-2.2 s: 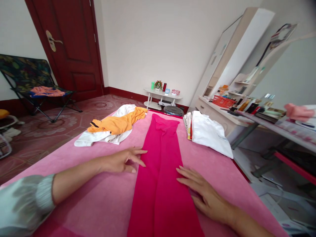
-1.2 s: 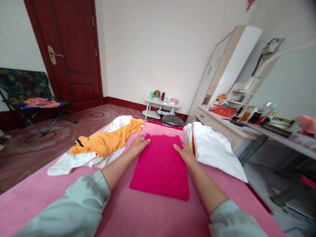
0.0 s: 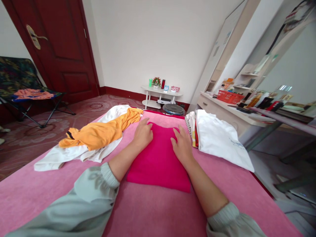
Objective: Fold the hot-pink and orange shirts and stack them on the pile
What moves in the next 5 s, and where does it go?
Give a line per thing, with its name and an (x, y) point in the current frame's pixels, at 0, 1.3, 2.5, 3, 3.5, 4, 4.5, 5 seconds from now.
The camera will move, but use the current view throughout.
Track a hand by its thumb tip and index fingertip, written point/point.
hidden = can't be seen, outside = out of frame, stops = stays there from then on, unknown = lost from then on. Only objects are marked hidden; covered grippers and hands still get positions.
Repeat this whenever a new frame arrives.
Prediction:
hot-pink shirt: (161, 157) (162, 153) (167, 161) (166, 163) (166, 166) (163, 161) (159, 155) (157, 156)
left hand: (152, 133)/(155, 128) (160, 156)/(160, 146) (172, 152)/(172, 145) unknown
right hand: (173, 139)/(173, 129) (165, 153)/(167, 141) unknown

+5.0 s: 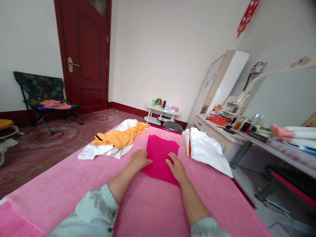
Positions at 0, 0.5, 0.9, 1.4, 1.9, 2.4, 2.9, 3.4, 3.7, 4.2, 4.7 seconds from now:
hot-pink shirt: (160, 158) (167, 154) (182, 163) (166, 146) (160, 164) (171, 177) (168, 171) (166, 168) (163, 181) stops
left hand: (153, 160)/(148, 159) (170, 178)/(179, 181) (177, 180)/(179, 175) (155, 137)/(155, 139) (179, 184)/(187, 178) (166, 159)/(163, 161) (149, 154)/(149, 155) (156, 149)/(155, 140) (155, 147)/(157, 143) (159, 156)/(157, 149) (157, 154)/(155, 149)
right hand: (167, 159)/(168, 154) (168, 152)/(171, 147) (184, 149)/(187, 146) (176, 134)/(183, 128) (180, 156)/(178, 150) (182, 162)/(180, 157) (153, 195)/(151, 194) (155, 193)/(151, 194) (166, 164)/(167, 155) (166, 166)/(168, 158) (166, 166)/(168, 159)

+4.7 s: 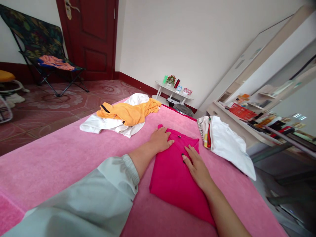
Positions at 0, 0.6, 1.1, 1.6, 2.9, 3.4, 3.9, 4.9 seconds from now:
hot-pink shirt: (177, 172) (179, 173) (180, 172) (181, 172) (236, 158) (225, 142) (230, 142) (228, 130)
stack of folded clothes: (225, 143) (225, 143) (225, 143) (225, 143) (225, 143) (225, 143) (225, 143) (213, 140)
left hand: (174, 141)/(171, 134) (168, 133)/(162, 124) (171, 137)/(163, 127) (170, 140)/(169, 126) (170, 134)/(172, 125) (172, 137)/(172, 128) (171, 138)/(173, 129) (172, 138)/(174, 134)
right hand: (184, 156)/(184, 147) (193, 154)/(200, 148) (194, 158)/(202, 152) (196, 166)/(196, 154) (239, 141)/(234, 137) (237, 129)/(236, 137) (243, 143)/(245, 144) (231, 141)/(220, 137)

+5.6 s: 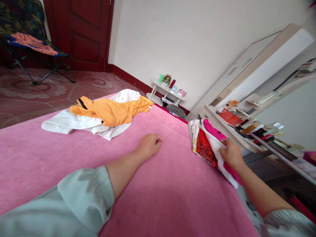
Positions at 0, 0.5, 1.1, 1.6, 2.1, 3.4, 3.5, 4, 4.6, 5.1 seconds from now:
hot-pink shirt: (216, 133) (218, 139) (218, 132) (219, 138) (219, 140) (219, 140) (220, 140) (248, 166) stops
orange shirt with black trim: (112, 111) (112, 111) (112, 111) (112, 111) (112, 111) (112, 111) (112, 111) (112, 111) (112, 111) (127, 110)
stack of folded clothes: (204, 145) (201, 142) (206, 146) (203, 145) (200, 142) (199, 140) (200, 141) (215, 141) stops
left hand: (160, 143)/(163, 142) (159, 144)/(163, 143) (159, 143)/(163, 143) (159, 143)/(163, 143) (159, 144)/(163, 143) (159, 144)/(163, 143) (159, 144)/(163, 143) (159, 144)/(163, 144) (132, 128)/(138, 122) (123, 105)/(120, 102)
right hand: (221, 148)/(218, 140) (202, 150)/(206, 147) (224, 151)/(221, 145) (206, 147)/(209, 151) (208, 145)/(210, 150) (205, 147)/(206, 150) (208, 147)/(208, 150) (184, 151)/(186, 148) (167, 154)/(170, 147) (167, 155)/(169, 147)

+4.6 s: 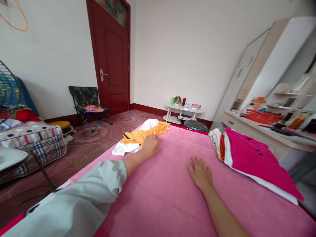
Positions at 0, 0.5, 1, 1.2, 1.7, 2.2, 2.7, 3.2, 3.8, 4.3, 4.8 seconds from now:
orange shirt with black trim: (141, 136) (152, 135) (196, 182) (195, 188) (198, 180) (200, 176) (189, 177) (204, 183) (217, 172) (214, 149) (213, 141)
left hand: (158, 146)/(161, 141) (149, 132)/(147, 131) (225, 221)/(219, 214) (187, 159)/(187, 160) (177, 159)/(170, 147) (160, 135)/(160, 136) (178, 138)/(177, 134) (203, 151)/(197, 153) (202, 191)/(193, 185) (169, 141)/(168, 138) (159, 115)/(159, 115)
right hand: (190, 164)/(192, 159) (191, 165)/(191, 159) (205, 160)/(202, 160) (194, 165)/(194, 165) (221, 153)/(212, 152) (255, 163)/(257, 158) (212, 159)/(215, 149) (234, 147)/(233, 148) (289, 152)/(295, 150) (293, 153)/(298, 150) outside

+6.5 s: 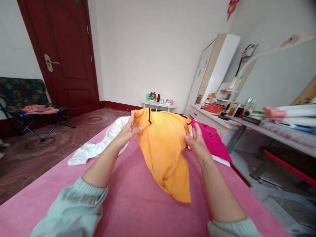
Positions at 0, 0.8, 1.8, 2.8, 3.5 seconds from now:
orange shirt with black trim: (163, 145) (156, 145) (158, 141) (161, 141) (157, 144)
right hand: (187, 137)/(193, 124) (168, 158)/(170, 158) (188, 145)/(188, 145) (191, 146)/(191, 147) (196, 142)/(198, 145)

